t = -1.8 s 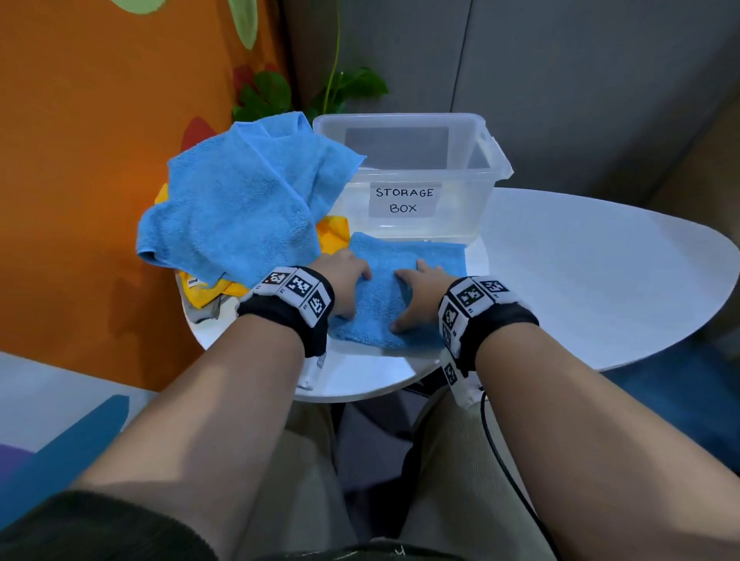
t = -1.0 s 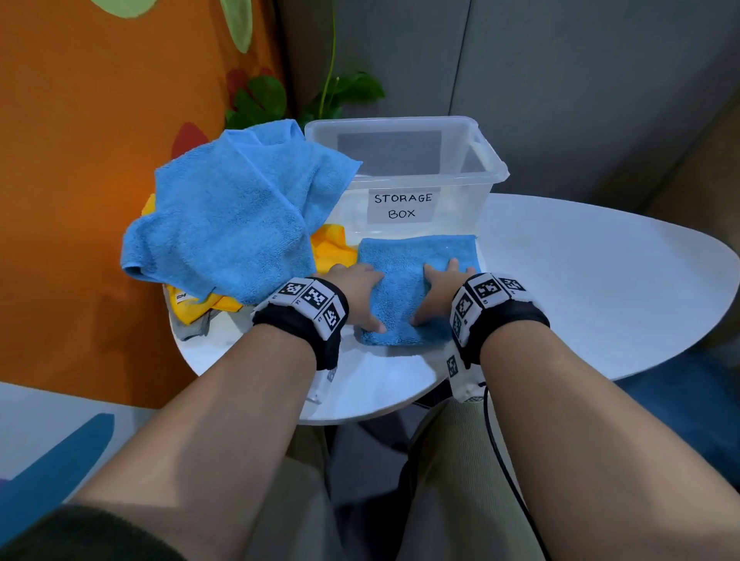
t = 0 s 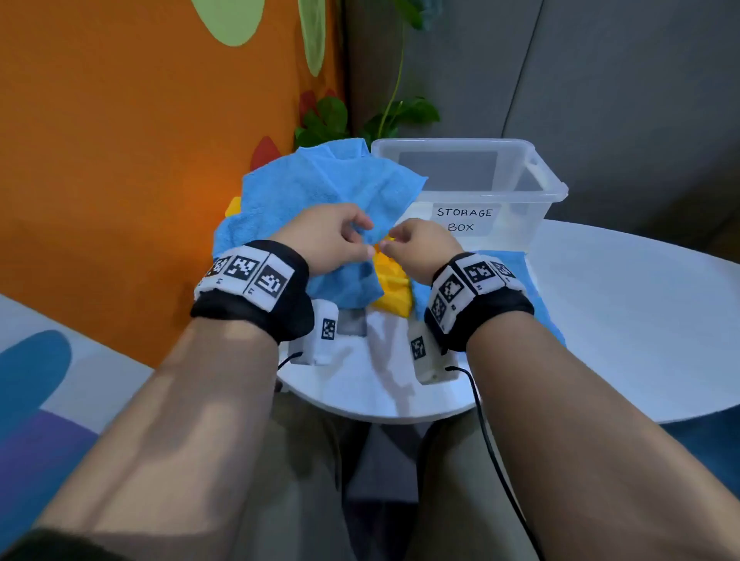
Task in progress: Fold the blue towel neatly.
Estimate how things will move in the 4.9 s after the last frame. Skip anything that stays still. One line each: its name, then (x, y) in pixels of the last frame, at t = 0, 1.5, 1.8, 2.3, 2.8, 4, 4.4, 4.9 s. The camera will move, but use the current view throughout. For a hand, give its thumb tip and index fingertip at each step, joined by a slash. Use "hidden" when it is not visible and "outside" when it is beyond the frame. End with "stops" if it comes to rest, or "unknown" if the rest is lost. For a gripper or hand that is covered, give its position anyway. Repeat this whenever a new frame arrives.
blue towel: (330, 202) (372, 244) (372, 246) (391, 241) (396, 245) (399, 256) (399, 256) (393, 248)
left hand: (374, 249)/(372, 229) (330, 229)/(295, 233) (296, 229)/(288, 211) (349, 189)/(355, 185) (386, 159)/(383, 162) (378, 176)/(383, 187) (399, 195)/(402, 173) (395, 178)/(402, 162)
right hand: (382, 241)/(391, 237) (473, 194)/(468, 212) (484, 197)/(489, 188) (426, 202)/(450, 162) (409, 193)/(416, 172) (388, 208)/(403, 170) (413, 192)/(425, 169) (423, 187)/(425, 164)

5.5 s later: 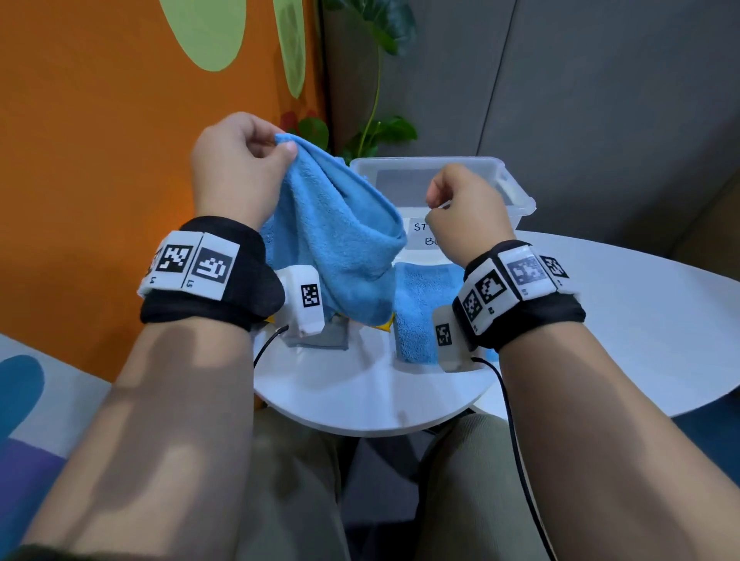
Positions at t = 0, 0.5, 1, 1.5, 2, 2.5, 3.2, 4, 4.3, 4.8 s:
blue towel: (335, 231) (335, 233) (334, 228) (377, 210) (377, 258) (377, 253) (376, 247) (338, 218) (327, 221) (297, 248)
left hand: (288, 137)/(285, 134) (294, 141)/(294, 137) (254, 137)/(254, 139) (316, 132)/(293, 140) (360, 163)/(381, 167) (367, 180)/(386, 161) (365, 151)/(372, 149) (233, 117)/(238, 108) (213, 102)/(216, 96) (170, 96)/(172, 88)
right hand: (449, 214)/(428, 201) (407, 246)/(386, 235) (403, 204)/(417, 203) (466, 128)/(470, 125) (360, 195)/(392, 185) (406, 189)/(403, 169) (398, 200)/(400, 177) (440, 218)/(420, 202) (426, 236)/(416, 222) (438, 222)/(424, 215)

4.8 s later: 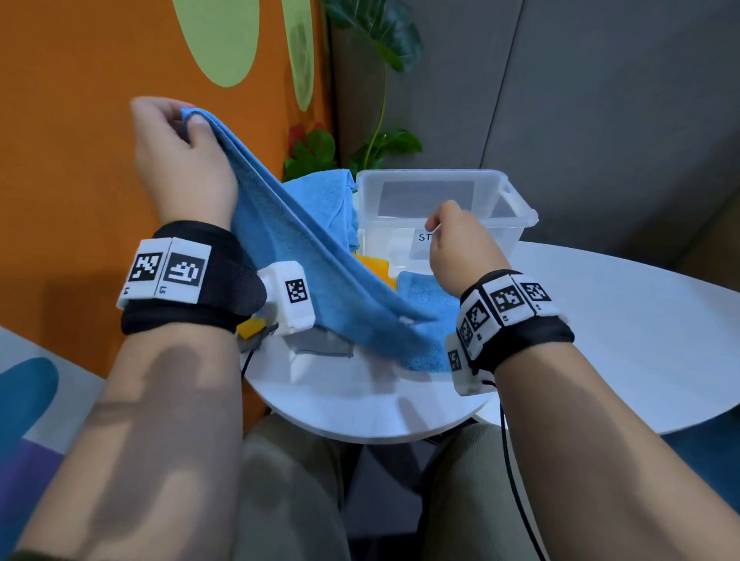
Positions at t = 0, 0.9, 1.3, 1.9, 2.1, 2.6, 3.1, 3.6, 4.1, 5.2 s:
blue towel: (306, 257) (331, 242) (330, 234) (330, 231) (331, 229) (341, 218) (345, 237) (366, 288) (376, 283) (379, 260)
left hand: (191, 113)/(193, 107) (252, 98)/(259, 89) (187, 122)/(191, 116) (174, 127)/(178, 125) (168, 130)/(169, 126) (152, 146)/(155, 145) (164, 169)/(170, 166) (292, 206)/(296, 204) (374, 211)/(362, 214) (346, 257)/(343, 246)
right hand: (443, 233)/(429, 226) (416, 258)/(419, 257) (470, 229)/(458, 216) (474, 218)/(462, 209) (473, 211)/(463, 200) (502, 175)/(507, 170) (495, 180)/(503, 179) (425, 211)/(432, 224) (368, 216)/(373, 222) (407, 193)/(395, 183)

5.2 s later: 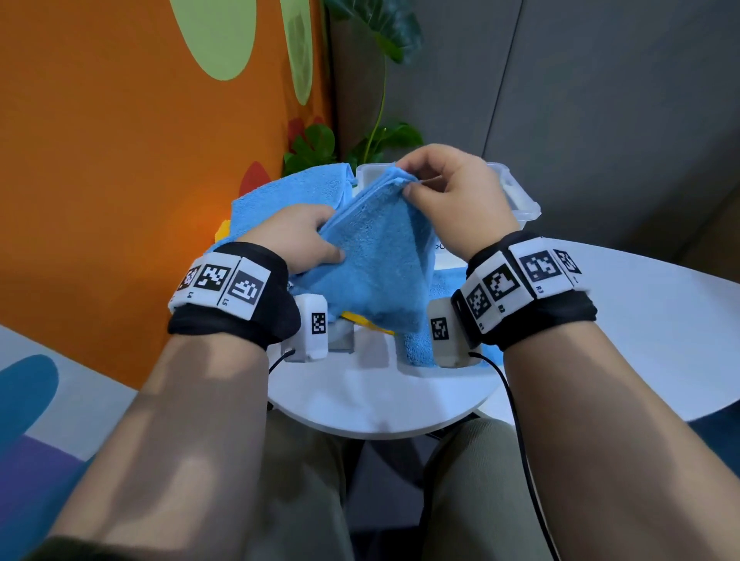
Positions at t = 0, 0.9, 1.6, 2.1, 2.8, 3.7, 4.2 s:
blue towel: (379, 254) (371, 227) (377, 214) (381, 212) (389, 212) (395, 228) (438, 286)
left hand: (345, 252)/(342, 240) (314, 158)/(283, 144) (317, 200)/(340, 143) (318, 199)/(325, 152) (326, 233)/(329, 157) (331, 237)/(340, 169) (388, 296)/(389, 236)
right hand: (407, 186)/(394, 176) (427, 206)/(438, 157) (428, 212)/(435, 160) (438, 208)/(434, 191) (438, 222)/(453, 169) (448, 228)/(459, 182) (490, 281)/(489, 246)

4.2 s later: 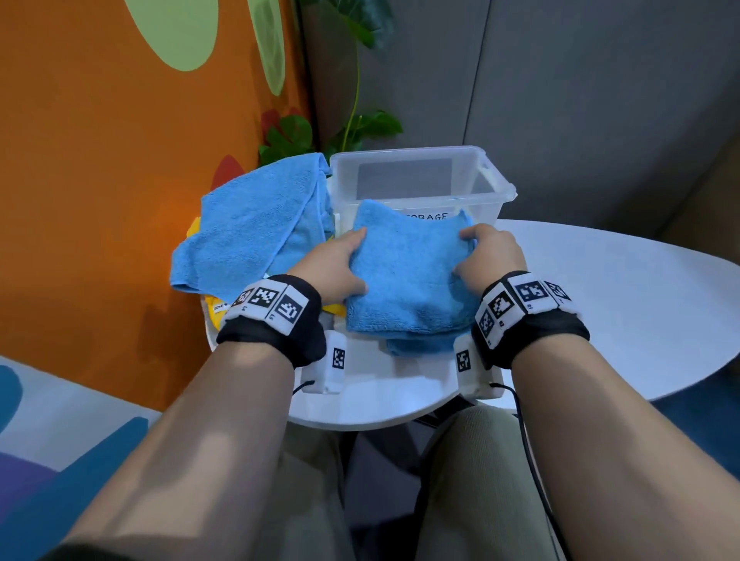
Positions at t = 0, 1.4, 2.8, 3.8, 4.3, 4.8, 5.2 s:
blue towel: (410, 272) (439, 296) (437, 297) (466, 282) stops
blue towel with white tag: (260, 226) (260, 226) (260, 226) (271, 228) (279, 218) (261, 197) (244, 178)
left hand: (363, 285)/(363, 224) (413, 321)/(402, 274) (379, 296)/(382, 268) (260, 223)/(268, 215) (257, 141)/(277, 138) (141, 75)/(165, 66) (2, 57)/(27, 48)
right hand: (466, 265)/(465, 230) (451, 287)/(462, 267) (406, 305)/(447, 278) (322, 234)/(330, 206) (315, 199)/(331, 199) (358, 202)/(356, 196) (447, 152)/(435, 152)

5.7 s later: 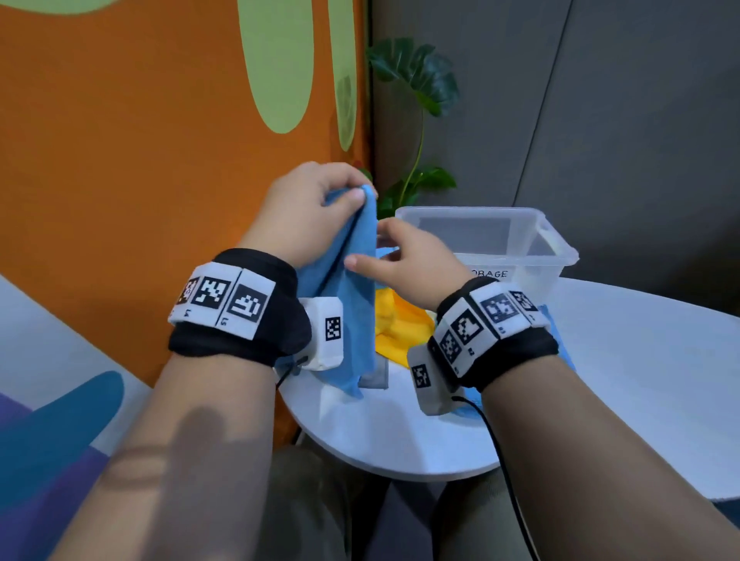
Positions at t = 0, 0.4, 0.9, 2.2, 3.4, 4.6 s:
blue towel with white tag: (345, 283) (358, 253) (379, 286) (395, 303) (409, 256) (409, 311)
left hand: (356, 187)/(373, 194) (276, 137)/(286, 132) (284, 194)/(298, 189) (362, 233)/(377, 236) (355, 152)/(371, 140) (416, 225)/(418, 212)
right hand: (348, 254)/(361, 238) (461, 230)/(451, 235) (493, 207)/(499, 192) (405, 265)/(391, 242) (519, 150)/(502, 141) (418, 221)/(430, 211)

